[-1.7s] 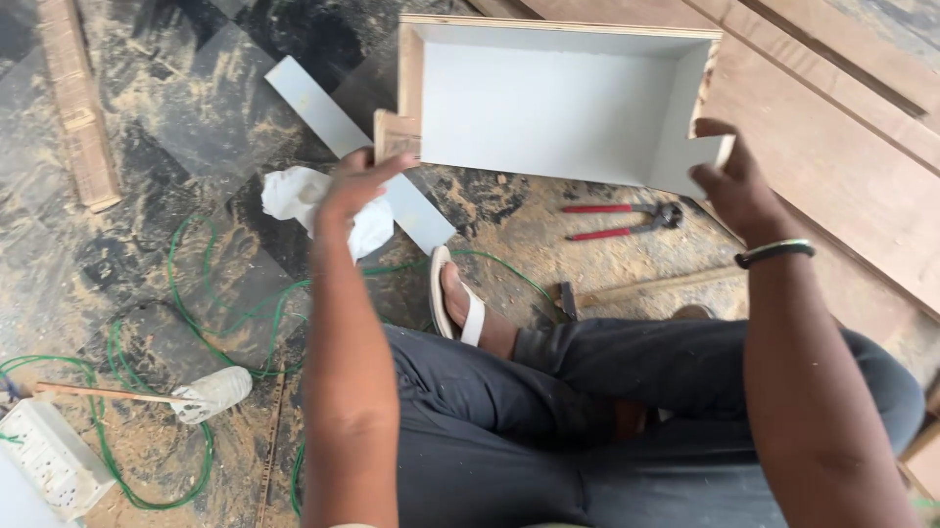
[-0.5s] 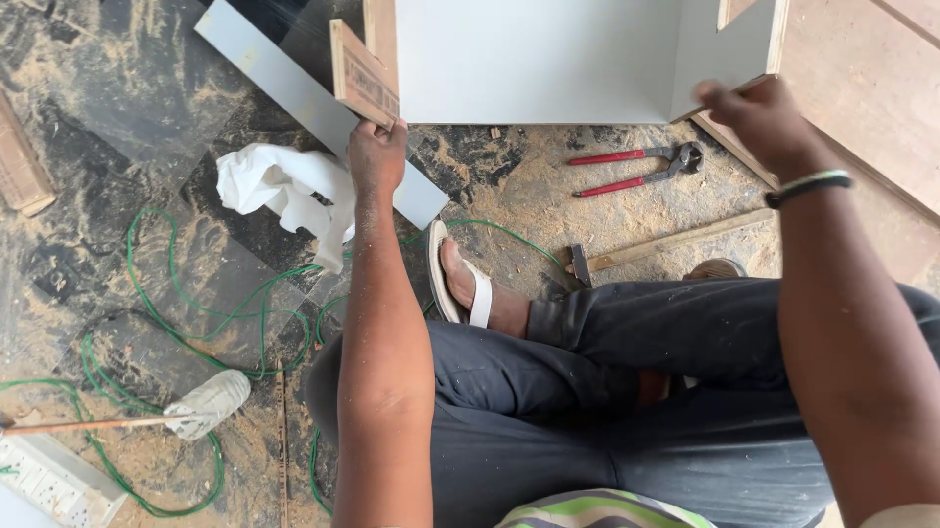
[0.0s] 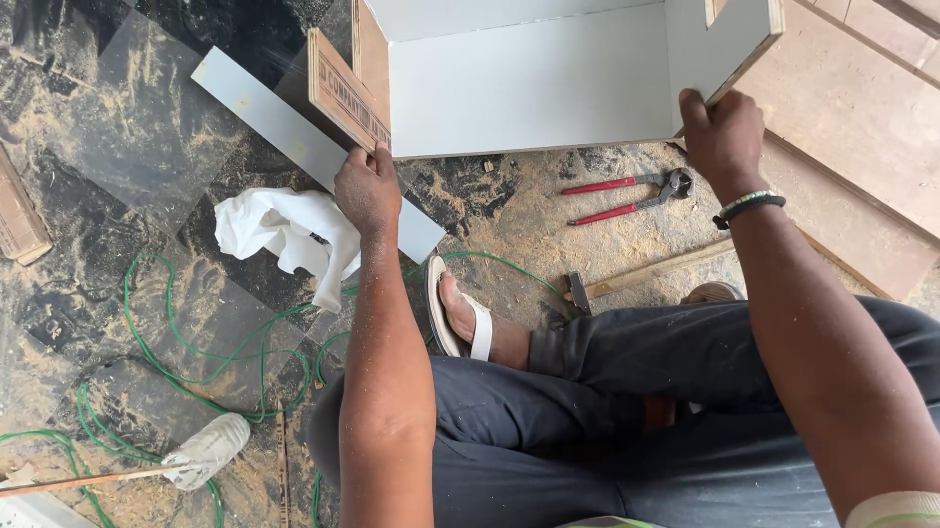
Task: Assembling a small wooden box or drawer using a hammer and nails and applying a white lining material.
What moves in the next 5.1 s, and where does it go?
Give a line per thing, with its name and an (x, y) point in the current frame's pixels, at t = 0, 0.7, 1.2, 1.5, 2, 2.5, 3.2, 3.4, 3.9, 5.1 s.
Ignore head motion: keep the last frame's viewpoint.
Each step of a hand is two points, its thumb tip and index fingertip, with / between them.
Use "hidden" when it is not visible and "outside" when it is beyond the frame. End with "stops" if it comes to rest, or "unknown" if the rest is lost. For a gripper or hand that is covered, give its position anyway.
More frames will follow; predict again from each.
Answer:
plywood drawer box with white lining: (536, 70) (525, 80) (449, 108) (435, 96) (410, 89) (402, 84) (449, 96) (478, 101) (522, 89) (319, 154)
left hand: (383, 146)/(380, 159) (391, 144)/(361, 155) (395, 141)/(396, 143) (369, 138)/(374, 141) (319, 112)/(346, 131) (319, 99)/(332, 116) (358, 91)/(378, 112) (390, 93)/(404, 111) (449, 76)/(450, 83) (205, 248)/(208, 171)
right hand: (687, 92)/(692, 128) (661, 114)/(669, 126) (539, 220)/(552, 219) (566, 229)/(565, 210) (573, 183)/(561, 170) (564, 199)/(568, 199) (563, 209)/(575, 206) (572, 193)/(578, 191) (567, 199)/(573, 197) (556, 234)/(558, 193)

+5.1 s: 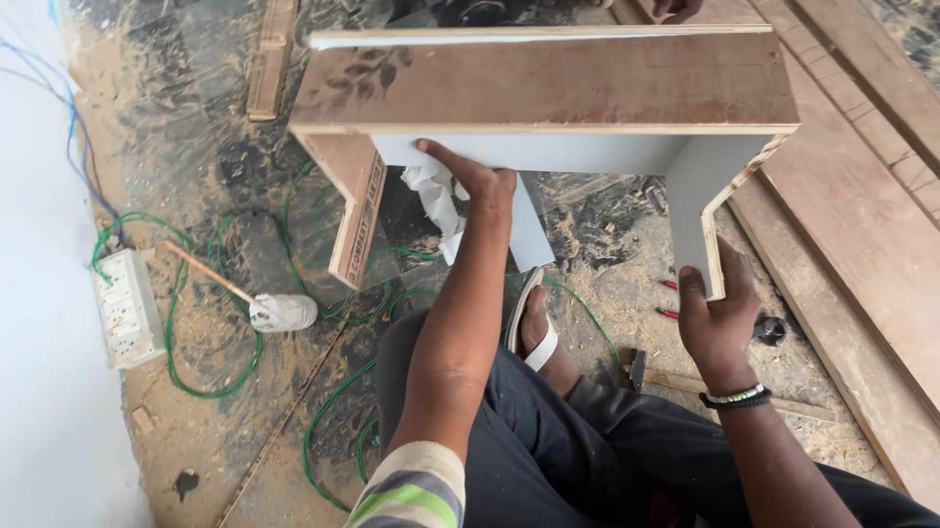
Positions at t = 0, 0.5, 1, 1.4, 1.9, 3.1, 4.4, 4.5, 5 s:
plywood drawer box with white lining: (546, 125) (589, 105) (582, 116) (688, 128) (571, 151) (655, 201) (614, 136) stops
left hand: (419, 148)/(449, 105) (437, 124)/(459, 105) (436, 118)/(451, 101) (520, 106)/(584, 74) (473, 195)/(468, 159) (738, 408)/(704, 363) (607, 249)/(589, 230) (610, 268)/(589, 248) (578, 250)/(538, 206)
right hand: (689, 269)/(708, 240) (737, 273)/(746, 241) (753, 253)/(704, 233) (785, 251)/(751, 246) (701, 155)/(725, 136) (739, 238)/(721, 222) (710, 154)/(688, 145) (711, 164)/(691, 154) (708, 199)/(693, 179)

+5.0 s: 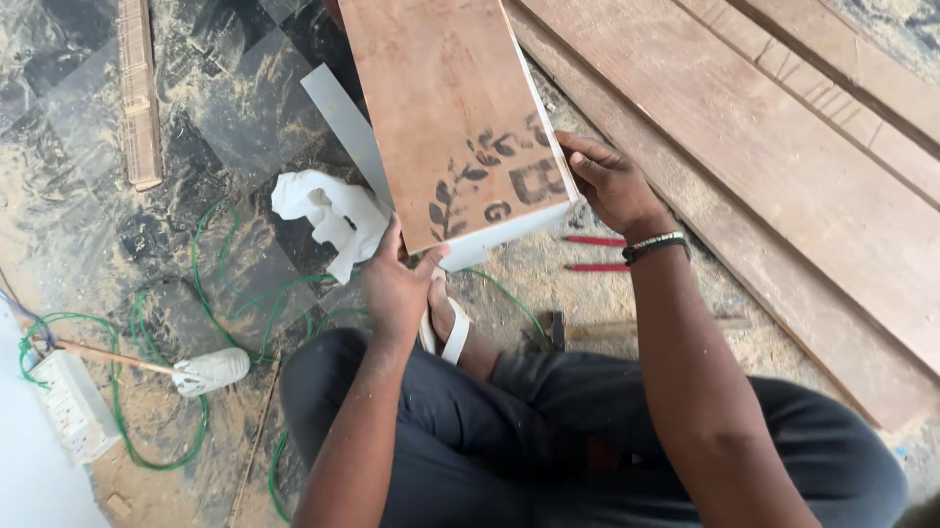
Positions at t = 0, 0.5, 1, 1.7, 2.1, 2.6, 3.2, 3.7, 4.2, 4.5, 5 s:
plywood drawer box with white lining: (455, 117) (441, 118) (444, 133) (446, 140) (444, 143) (462, 154) (446, 155) (474, 128) (435, 135) stops
left hand: (451, 251)/(399, 217) (441, 231)/(392, 207) (443, 242)/(399, 218) (440, 241)/(398, 218) (439, 242)/(395, 218) (458, 272)/(426, 242) (467, 279)/(408, 248) (448, 284)/(467, 295) (541, 218)/(545, 154) (625, 145)/(596, 79) (530, 263)/(532, 256)
right hand: (573, 158)/(556, 139) (560, 182)/(560, 157) (559, 175)/(559, 166) (557, 172)/(561, 167) (557, 171)/(563, 166) (575, 171)/(575, 166) (598, 190)/(591, 177) (622, 182)/(614, 165) (635, 181)/(617, 140) (647, 247)/(608, 156) (660, 218)/(650, 247)

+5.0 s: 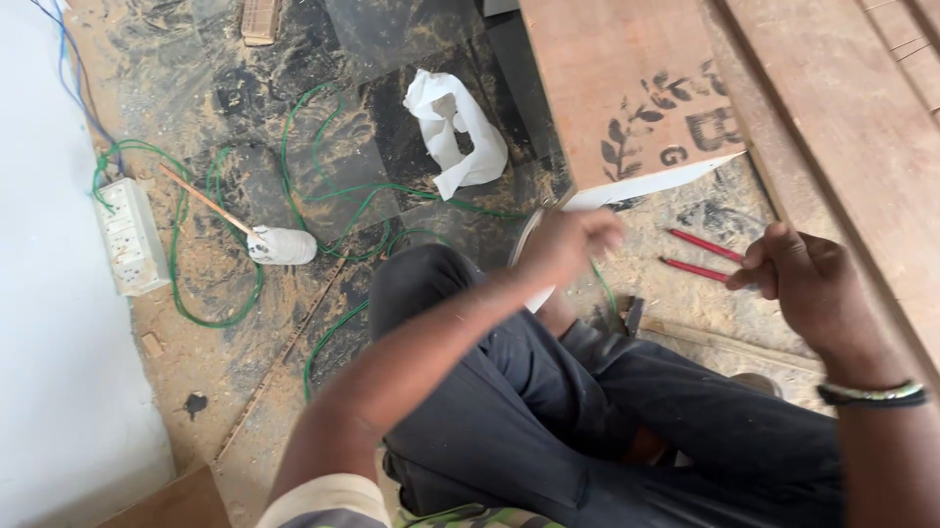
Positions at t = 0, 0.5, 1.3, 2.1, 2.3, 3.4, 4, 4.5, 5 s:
wooden-handled hammer: (720, 342) (687, 320) (686, 322) (727, 310) (728, 297) (655, 216) (650, 229) (656, 220) (649, 238)
left hand: (619, 240)/(621, 234) (450, 158)/(449, 156) (450, 132)/(437, 136) (596, 165)/(595, 157) (588, 168)/(589, 165) (581, 164)/(572, 160) (573, 165)/(572, 161) (575, 167)/(570, 163) (573, 184)/(549, 148)
right hand: (770, 232)/(749, 258) (692, 340)/(693, 305) (694, 338)/(697, 314) (708, 317)/(727, 321) (718, 300)/(735, 321) (652, 250)/(664, 215) (647, 254)/(651, 230) (647, 253)/(653, 250) (641, 263)/(645, 254)

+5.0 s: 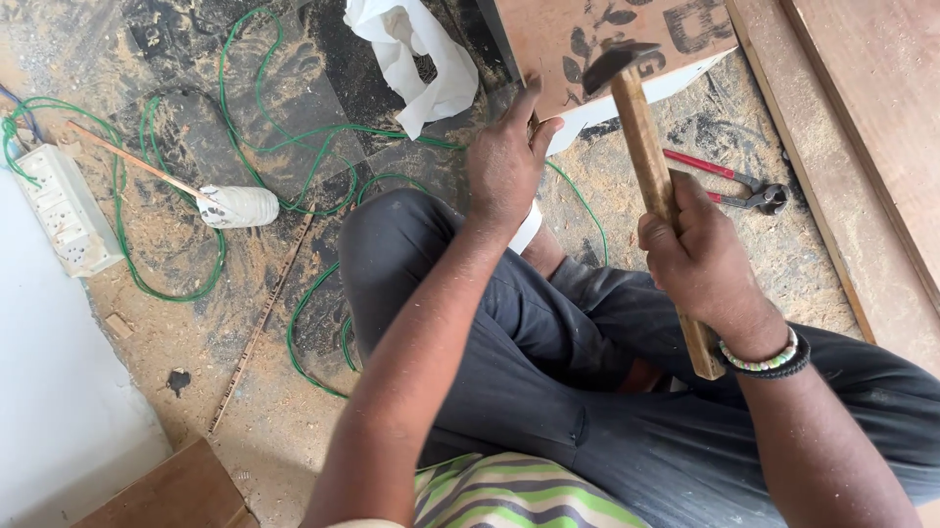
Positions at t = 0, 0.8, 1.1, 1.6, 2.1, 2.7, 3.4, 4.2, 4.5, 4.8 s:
wooden-handled hammer: (658, 191) (651, 161) (720, 154) (644, 178) (660, 183) (624, 203) (626, 200) (655, 156) (639, 196) (708, 227)
left hand: (566, 125)/(537, 82) (561, 124)/(540, 85) (563, 125)/(542, 84) (559, 125)/(538, 88) (561, 126)/(540, 86) (562, 128)/(541, 88) (559, 130)/(539, 92) (562, 127)/(542, 86) (555, 129)/(544, 88) (524, 124)/(520, 75)
right hand: (646, 219)/(650, 208) (659, 199)/(663, 172) (681, 182)/(676, 147) (660, 200)/(675, 162) (645, 209)/(643, 214) (636, 205)/(642, 197) (620, 223)/(625, 219) (659, 200)/(674, 186) (649, 214)/(671, 176) (691, 245)/(681, 204)

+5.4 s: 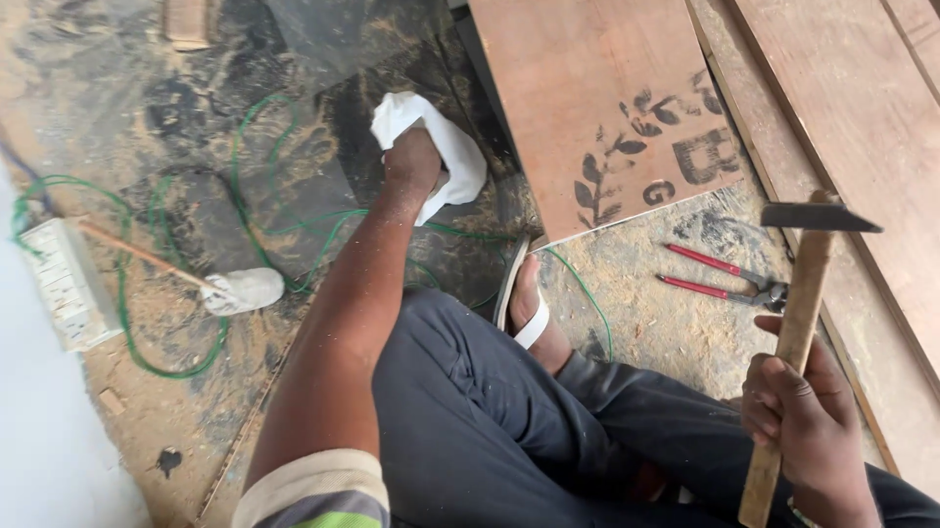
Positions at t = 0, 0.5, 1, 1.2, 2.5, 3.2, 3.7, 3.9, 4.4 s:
wooden-handled hammer: (793, 340) (822, 333) (831, 335) (816, 336) (842, 371) (805, 330) (808, 336) (799, 344) (816, 350)
left hand: (440, 168)/(431, 147) (413, 138)/(407, 132) (433, 145)/(433, 143) (433, 130)/(432, 127) (417, 147)/(417, 154) (434, 121)/(434, 115) (514, 115)/(511, 122) (593, 119)/(588, 107) (674, 153)/(668, 142)
right hand: (772, 358)/(758, 321) (792, 350)/(784, 312) (803, 351)/(793, 310) (790, 350)/(781, 310) (814, 383)/(809, 337) (781, 344)/(771, 306) (782, 351)/(773, 309) (778, 359)/(768, 318) (791, 360)/(779, 317)

